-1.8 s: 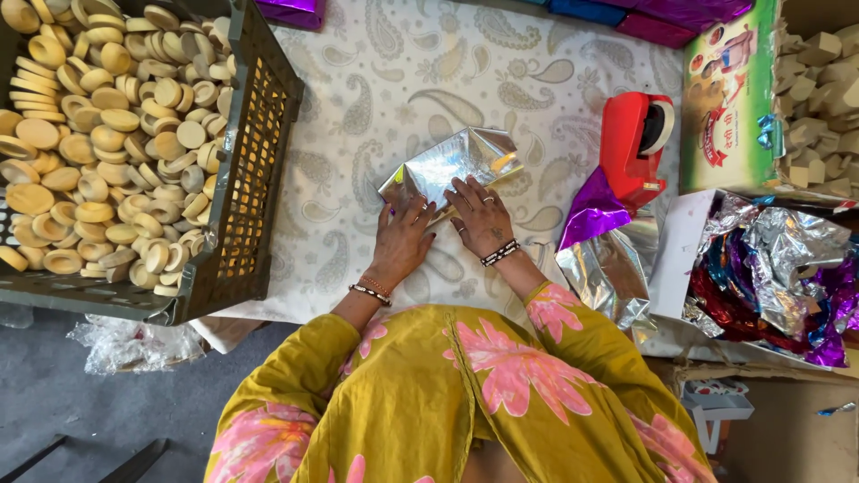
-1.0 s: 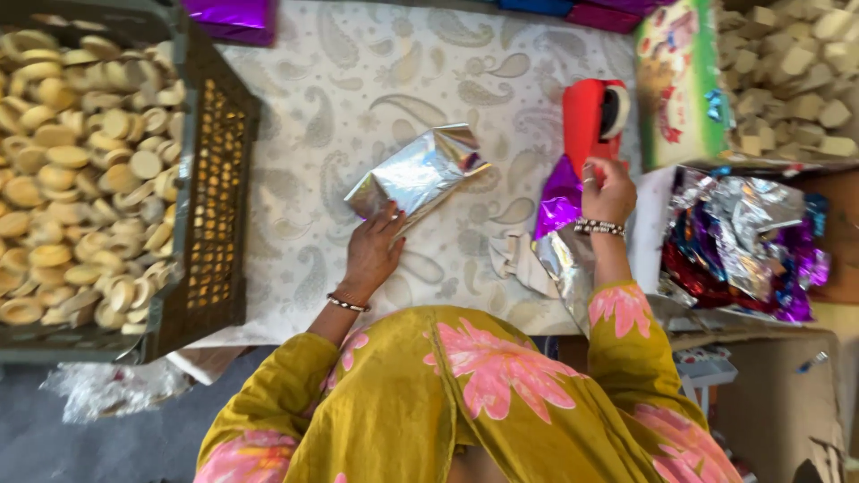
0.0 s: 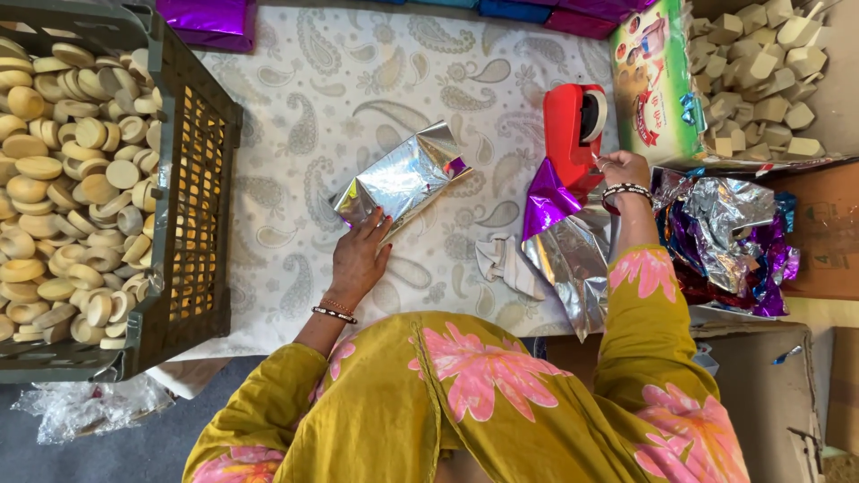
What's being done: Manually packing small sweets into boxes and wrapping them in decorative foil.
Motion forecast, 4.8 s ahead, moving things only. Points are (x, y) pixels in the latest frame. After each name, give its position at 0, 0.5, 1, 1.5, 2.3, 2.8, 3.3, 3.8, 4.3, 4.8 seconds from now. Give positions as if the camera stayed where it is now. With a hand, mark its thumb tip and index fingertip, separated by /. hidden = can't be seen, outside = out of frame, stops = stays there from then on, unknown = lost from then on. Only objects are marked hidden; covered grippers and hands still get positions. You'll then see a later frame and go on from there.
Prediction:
right hand: (597, 160)/(599, 160) (603, 160)/(604, 161) (598, 174)/(607, 166) (601, 183)/(607, 180) (594, 178)/(593, 182) (596, 178)/(596, 179) (596, 180)/(601, 181) (574, 186)/(576, 185) (403, 213)/(407, 212) (399, 212)/(411, 212)

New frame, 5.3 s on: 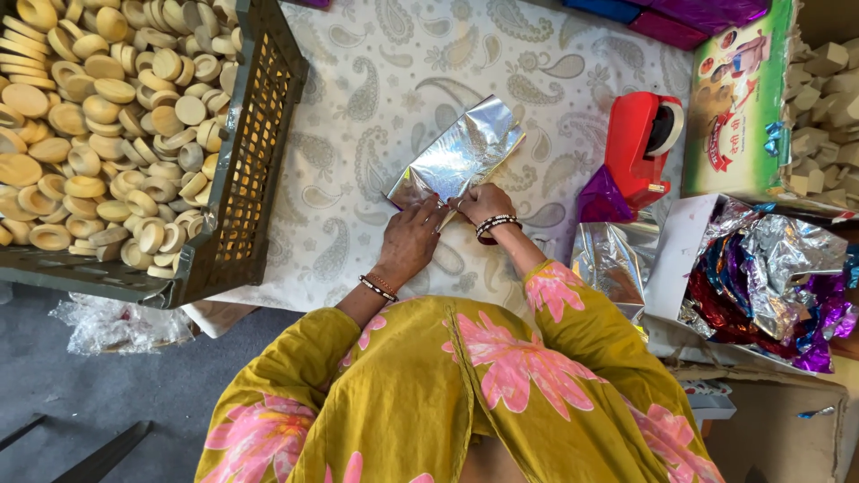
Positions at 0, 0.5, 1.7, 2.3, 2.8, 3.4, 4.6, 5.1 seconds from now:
box wrapped in silver foil: (454, 157) (457, 158) (456, 176) (456, 176) (459, 177) (453, 179) (463, 166) (459, 188)
left hand: (435, 236)/(444, 205) (439, 235)/(446, 205) (426, 195)/(415, 180) (415, 203)/(415, 190) (416, 205)/(417, 194) (433, 188)/(420, 178) (419, 158)/(433, 122) (422, 186)/(426, 156)
right hand: (449, 203)/(469, 214) (475, 225)/(487, 243) (483, 216)/(483, 234) (489, 212)/(486, 231) (494, 207)/(488, 227) (478, 192)/(474, 192) (476, 173)/(498, 140) (463, 195)/(480, 171)

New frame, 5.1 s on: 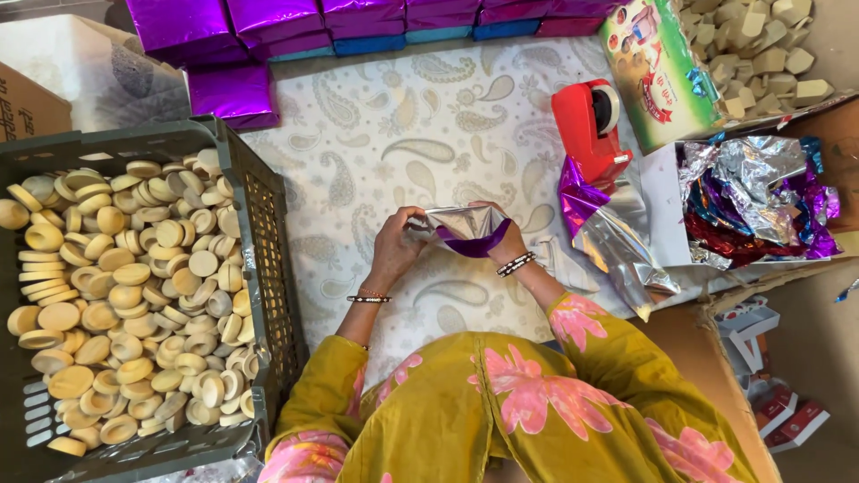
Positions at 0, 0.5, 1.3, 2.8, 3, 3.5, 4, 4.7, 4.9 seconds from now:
left hand: (428, 238)/(422, 211) (436, 239)/(414, 202) (435, 248)/(449, 216) (423, 245)/(413, 232) (425, 246)/(409, 216) (434, 251)/(442, 228) (443, 254)/(448, 228) (436, 203)/(431, 197) (438, 202)/(432, 195)
right hand: (467, 230)/(472, 204) (473, 239)/(476, 198) (482, 247)/(488, 208) (474, 240)/(484, 217) (475, 241)/(482, 220) (477, 240)/(479, 220) (480, 243)/(479, 221) (471, 242)/(470, 223) (466, 242)/(462, 225)

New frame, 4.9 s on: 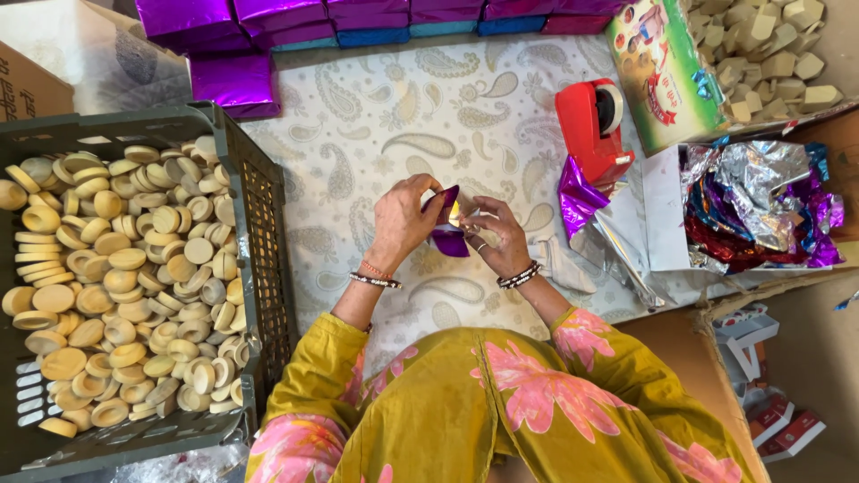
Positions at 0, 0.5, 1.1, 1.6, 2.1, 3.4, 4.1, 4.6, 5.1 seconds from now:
left hand: (441, 198)/(436, 190) (416, 254)/(409, 224) (443, 226)/(418, 183) (447, 223)/(426, 184) (432, 235)/(399, 210) (439, 227)/(444, 214) (444, 229)/(444, 216) (436, 227)/(442, 220) (437, 222)/(434, 206)
right hand: (468, 239)/(465, 221) (466, 237)/(463, 220) (463, 235)/(465, 220) (464, 224)/(464, 214) (459, 221)/(475, 188) (462, 227)/(462, 198) (461, 233)/(456, 215) (474, 230)/(460, 210) (461, 229)/(456, 215)

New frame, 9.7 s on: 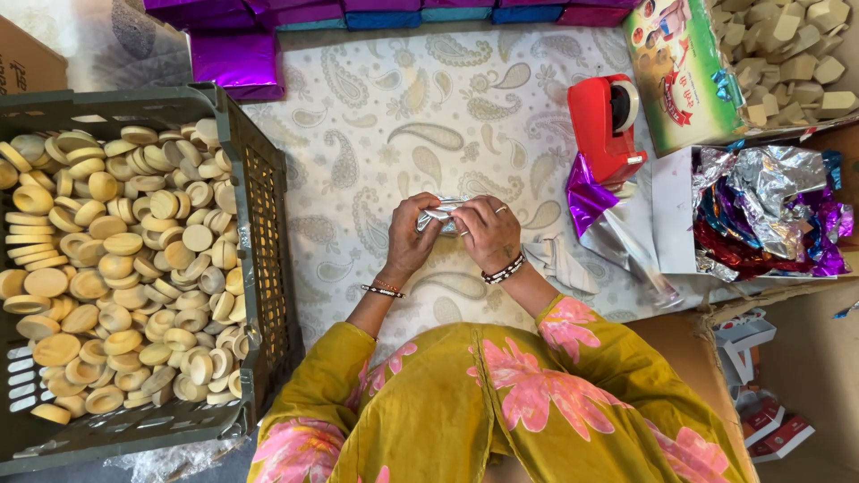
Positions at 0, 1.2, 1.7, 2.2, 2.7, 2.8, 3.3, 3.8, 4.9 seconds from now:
left hand: (439, 220)/(434, 202) (441, 222)/(442, 220) (441, 221)/(441, 220) (443, 227)/(443, 226) (445, 234)/(448, 210) (448, 234)/(448, 213) stops
right hand: (457, 218)/(457, 212) (462, 221)/(463, 218) (471, 219)/(468, 214) (470, 234)/(466, 225) (470, 229)/(467, 217) (471, 226)/(467, 216) (472, 225)/(477, 210) (472, 225)/(468, 212) (626, 149)/(630, 150)

